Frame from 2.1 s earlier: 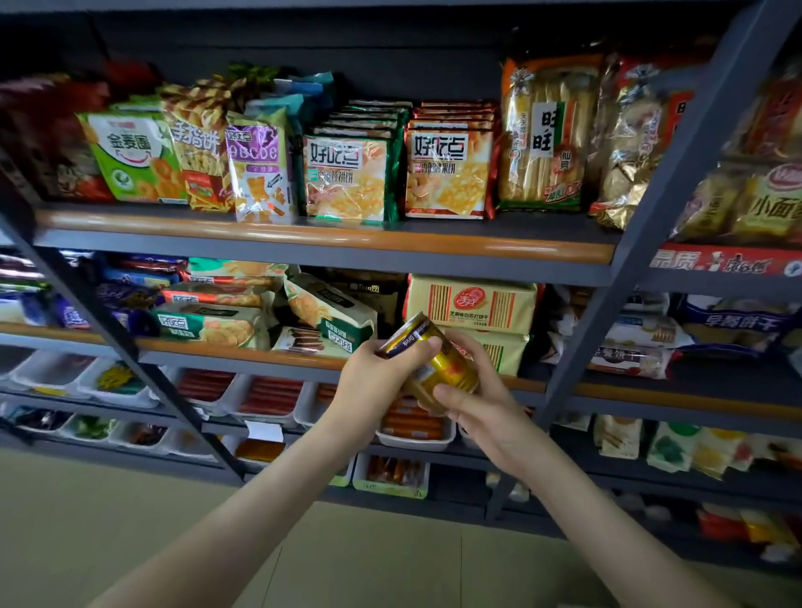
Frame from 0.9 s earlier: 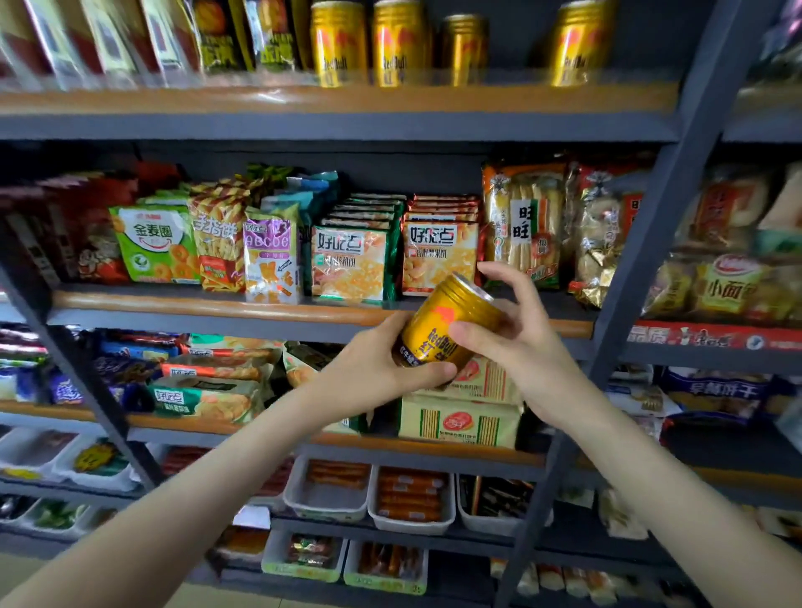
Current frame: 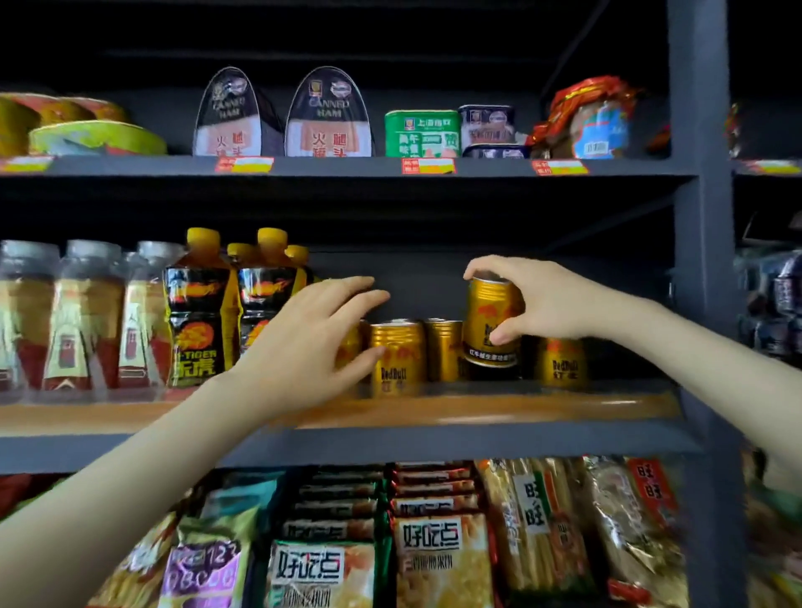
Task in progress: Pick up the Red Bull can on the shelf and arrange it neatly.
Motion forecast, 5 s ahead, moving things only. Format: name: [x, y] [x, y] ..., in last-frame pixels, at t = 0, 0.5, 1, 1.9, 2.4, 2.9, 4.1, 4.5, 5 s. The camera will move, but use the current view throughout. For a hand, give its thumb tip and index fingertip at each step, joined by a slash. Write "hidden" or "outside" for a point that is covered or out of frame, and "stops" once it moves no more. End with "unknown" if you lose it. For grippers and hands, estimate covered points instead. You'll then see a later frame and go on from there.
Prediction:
gold Red Bull can: [494, 322] [486, 344] [484, 358] hidden hidden hidden [473, 329] hidden hidden
gold Red Bull can: [444, 350] [444, 350] [444, 350] [444, 350] [444, 350] [444, 350] hidden outside outside
left hand: [383, 346]/[378, 297] [390, 359]/[400, 315] stops
right hand: [484, 336]/[458, 271] [487, 352]/[457, 312] [491, 341]/[465, 286] [477, 345]/[449, 302] unknown

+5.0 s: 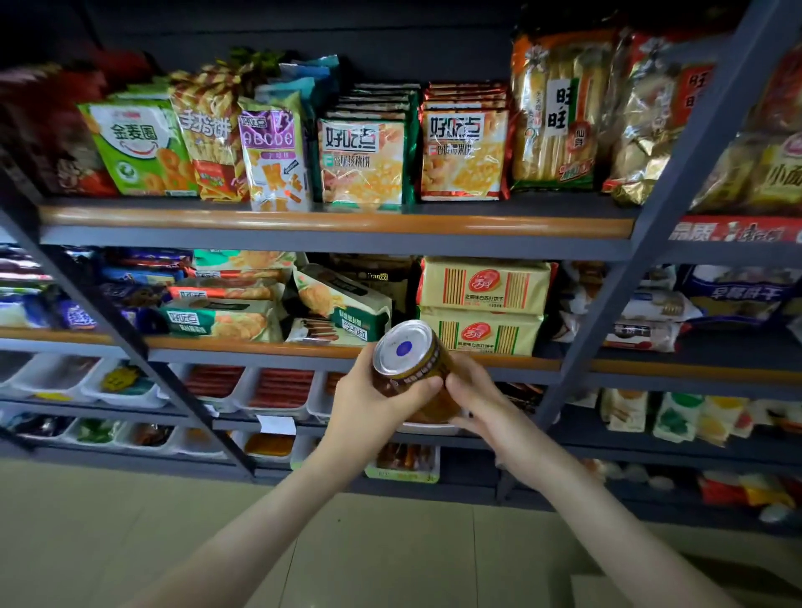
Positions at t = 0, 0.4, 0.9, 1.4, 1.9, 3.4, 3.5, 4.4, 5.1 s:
gold Red Bull can: [466, 362] [450, 367] [483, 295] outside outside hidden outside hidden outside
gold Red Bull can: outside outside outside outside outside outside outside outside [517, 93]

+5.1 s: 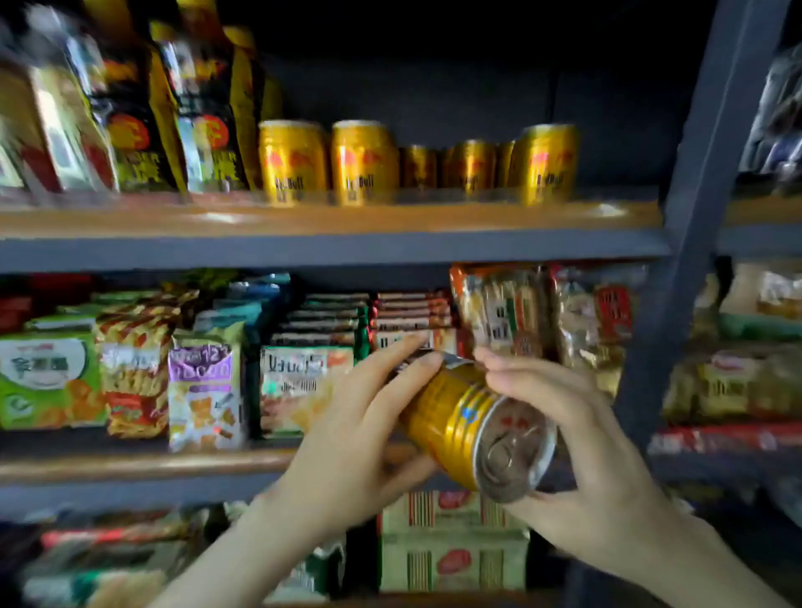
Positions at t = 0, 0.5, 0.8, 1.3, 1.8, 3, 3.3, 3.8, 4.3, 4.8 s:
gold Red Bull can: [474, 424] [448, 578] [429, 593] outside outside [611, 270] [628, 182] [734, 87] outside [728, 166]
left hand: [452, 442]/[442, 348] outside/[394, 534] outside/[402, 547] outside/[424, 578] outside [603, 356]/[559, 266] [604, 266]/[575, 173] [673, 173]/[651, 51] [701, 241]/[730, 136] [681, 242]/[707, 145]
right hand: [457, 487]/[472, 375] outside/[449, 557] outside/[404, 579] outside/[435, 562] outside/[429, 586] [676, 254]/[620, 206] [634, 168]/[677, 76] [731, 79]/outside outside [698, 152]/[724, 115]

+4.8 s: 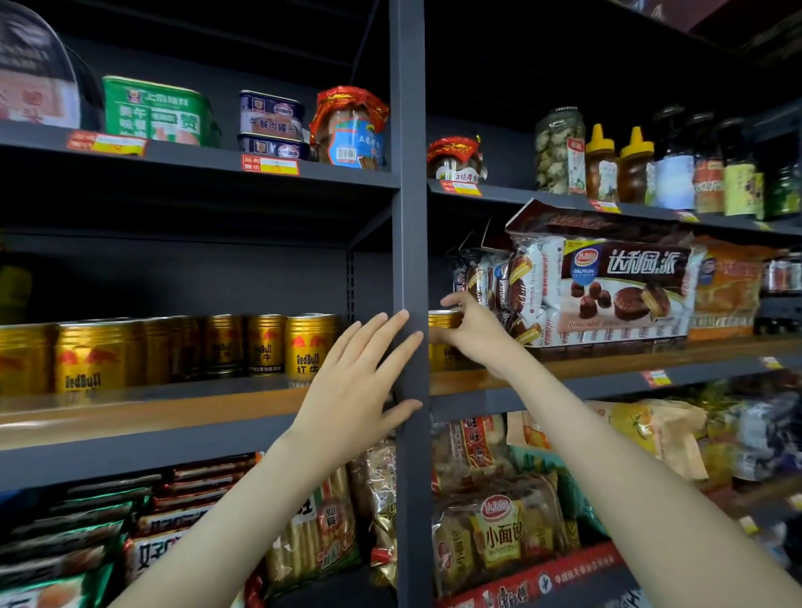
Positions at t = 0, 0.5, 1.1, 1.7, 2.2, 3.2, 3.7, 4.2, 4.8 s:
gold Red Bull can: hidden hidden [201, 340] [212, 338] [220, 337] [193, 277] [161, 497] outside outside
left hand: [410, 406]/[409, 332] [358, 367]/[348, 320] [82, 351]/[76, 304] [101, 359]/[103, 311] [104, 364]/[103, 308] [78, 352]/[56, 304] unknown
right hand: [420, 330]/[438, 302] [426, 295]/[440, 258] [229, 332]/[192, 266] [204, 357]/[202, 294] [221, 341]/[198, 289] [250, 321]/[197, 260] unknown

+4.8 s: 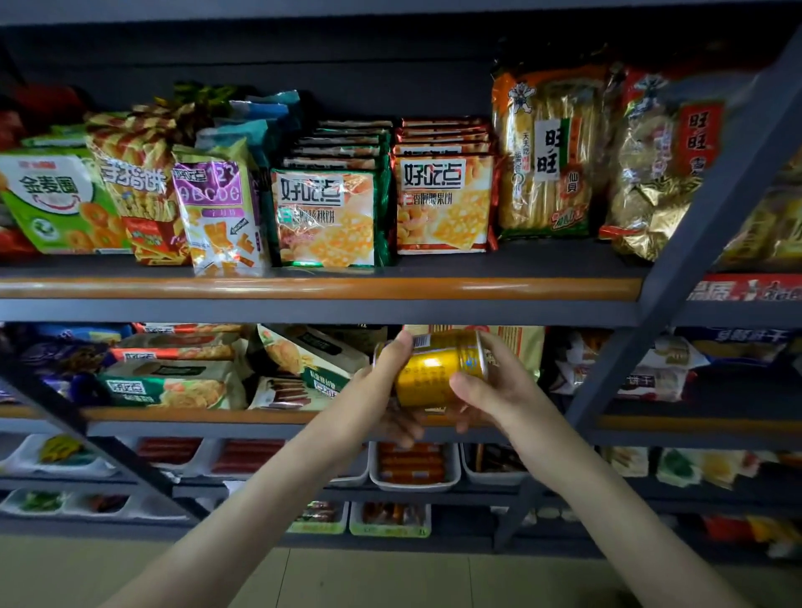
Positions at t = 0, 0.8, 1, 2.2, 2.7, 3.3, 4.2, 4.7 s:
gold Red Bull can: [439, 369] [472, 278] [486, 158] outside outside outside stops
gold Red Bull can: outside outside outside outside outside outside outside [453, 344]
left hand: [420, 327]/[430, 383] [470, 303]/[479, 278] [486, 214]/[485, 157] outside outside outside outside [466, 390]/[446, 304]
right hand: [444, 376]/[446, 335] [476, 255]/[482, 201] [493, 160]/[501, 19] outside outside outside outside [447, 385]/[461, 299]

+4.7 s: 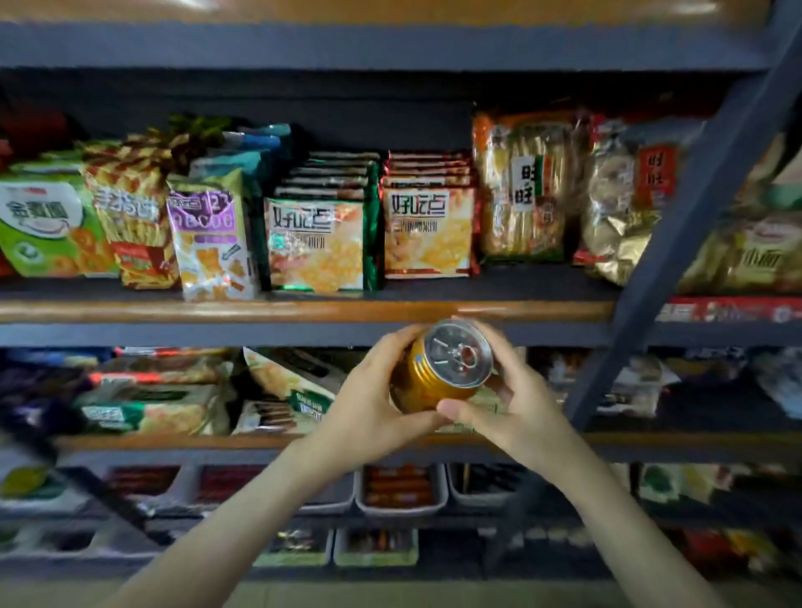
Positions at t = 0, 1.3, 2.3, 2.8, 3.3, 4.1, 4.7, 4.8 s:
gold Red Bull can: [441, 367] [465, 343] [492, 249] outside outside outside hidden hidden
left hand: [455, 411]/[434, 329] [467, 372]/[449, 315] [505, 294]/[483, 173] outside outside outside outside outside
right hand: [436, 407]/[448, 324] [501, 326]/[435, 371] [487, 284]/[523, 197] outside outside outside outside outside

